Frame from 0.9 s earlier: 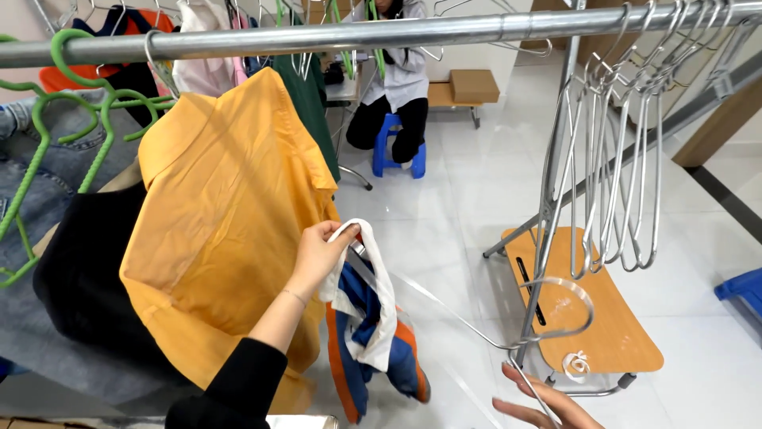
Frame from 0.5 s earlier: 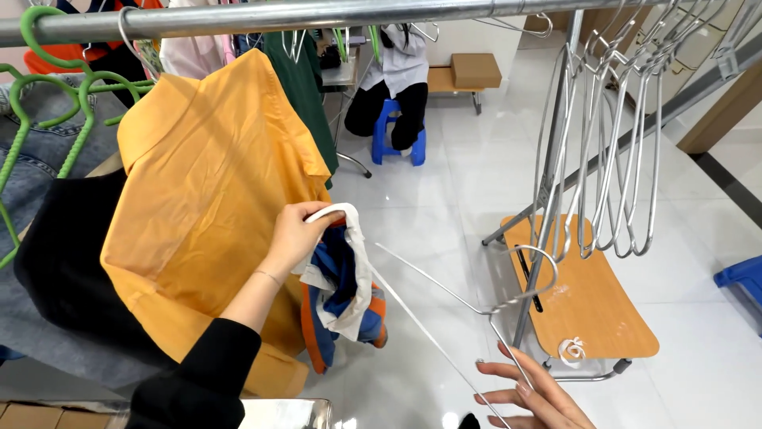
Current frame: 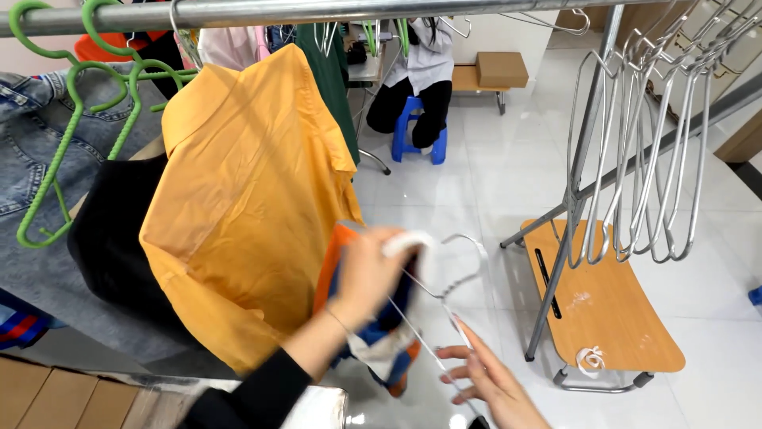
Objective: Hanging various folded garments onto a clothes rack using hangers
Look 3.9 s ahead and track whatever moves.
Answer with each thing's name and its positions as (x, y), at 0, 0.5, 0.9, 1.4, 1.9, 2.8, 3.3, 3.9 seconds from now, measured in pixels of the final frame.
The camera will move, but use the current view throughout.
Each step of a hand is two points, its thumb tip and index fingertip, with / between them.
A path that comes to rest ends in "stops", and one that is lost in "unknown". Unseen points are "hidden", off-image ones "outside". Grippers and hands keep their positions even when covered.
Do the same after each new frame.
blue and orange polo shirt with white collar: (375, 316) (463, 337) (440, 336) (430, 336) (459, 321) (444, 360) (382, 252) (330, 221)
silver metal hanger: (433, 310) (512, 341) (532, 306) (425, 282) (417, 279) (498, 316) (364, 134) (310, 85)
left hand: (418, 246)/(416, 240) (445, 294)/(441, 262) (415, 268)/(410, 265) (341, 266)/(354, 264) (342, 278)/(357, 278) (349, 269)/(343, 257) (379, 227)/(378, 196) (322, 252)/(340, 239)
right hand: (471, 356)/(458, 321) (536, 377)/(515, 335) (530, 406)/(526, 381) (604, 345)/(596, 340) (558, 378)/(550, 373) (528, 336)/(524, 328) (359, 192)/(376, 157) (314, 207)/(329, 157)

